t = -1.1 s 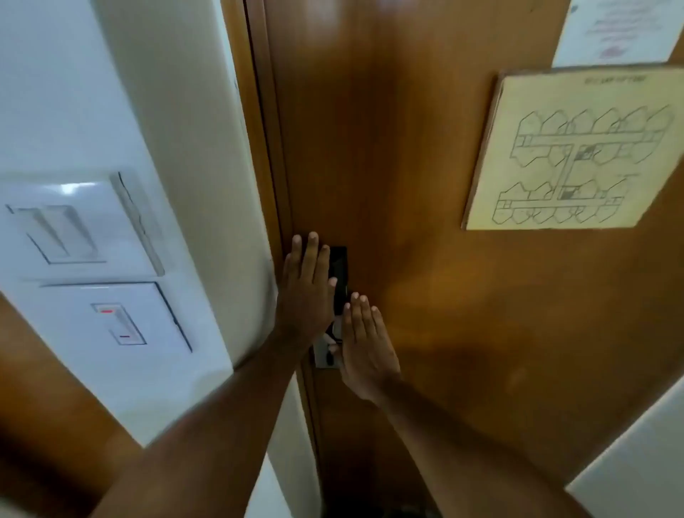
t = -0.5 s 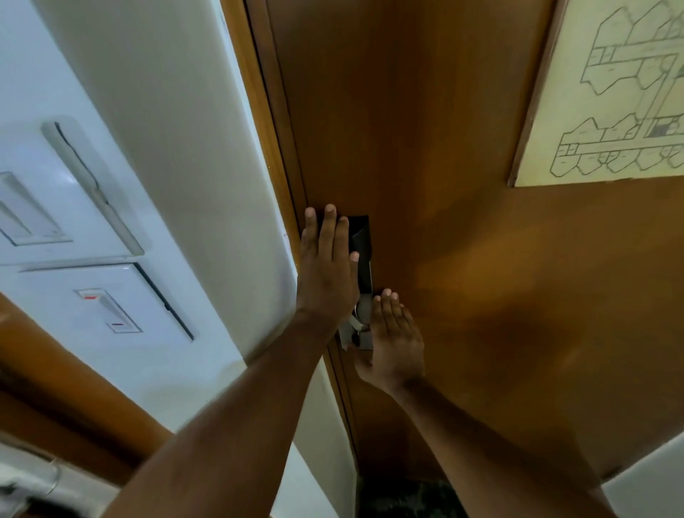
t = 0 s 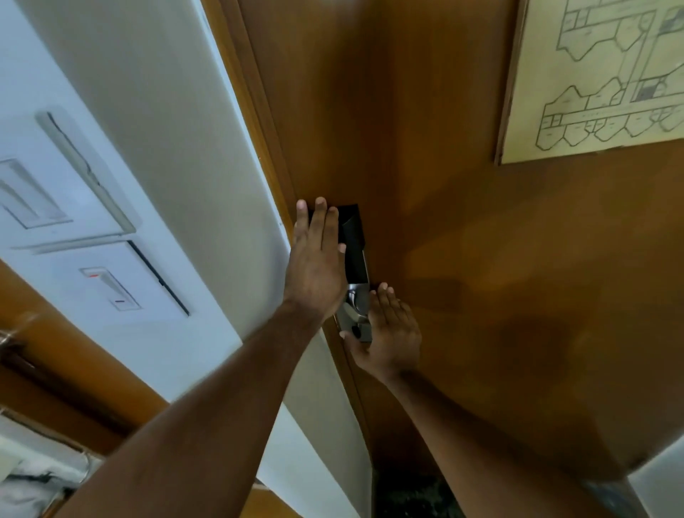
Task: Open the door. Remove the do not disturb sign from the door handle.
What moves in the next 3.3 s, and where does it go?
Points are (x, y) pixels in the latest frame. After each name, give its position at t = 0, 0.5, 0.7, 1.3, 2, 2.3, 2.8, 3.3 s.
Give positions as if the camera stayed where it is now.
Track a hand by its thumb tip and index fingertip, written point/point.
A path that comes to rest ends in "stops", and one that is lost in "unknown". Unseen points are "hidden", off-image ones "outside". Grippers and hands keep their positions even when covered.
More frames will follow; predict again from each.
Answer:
brown wooden door: (470, 224) (517, 252) (523, 272) hidden hidden hidden hidden hidden
left hand: (338, 240)/(324, 207) (350, 322)/(335, 269) (346, 397)/(345, 325) outside unknown
right hand: (344, 328)/(374, 296) (387, 401)/(408, 363) (422, 451)/(429, 399) unknown

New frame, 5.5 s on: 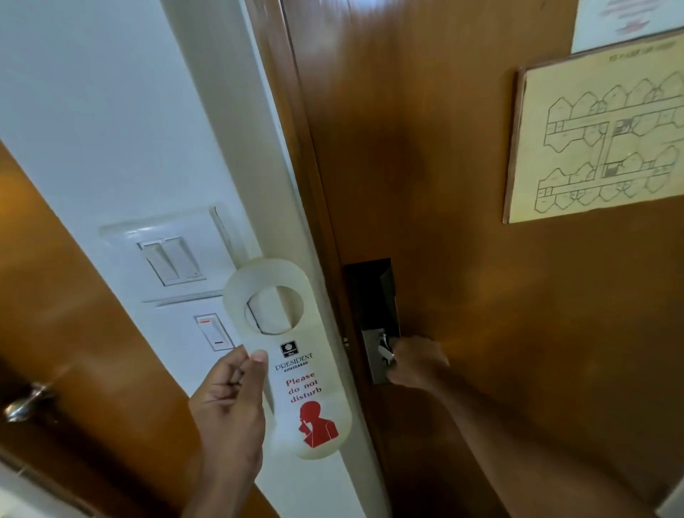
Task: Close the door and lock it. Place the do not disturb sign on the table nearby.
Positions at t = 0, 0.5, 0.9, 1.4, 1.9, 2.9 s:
brown wooden door: (492, 251) (494, 258) (514, 252) stops
do not disturb sign: (292, 360) (292, 356) (326, 380) (422, 446) hidden hidden
right hand: (389, 368)/(391, 354) (385, 355)/(390, 347) unknown

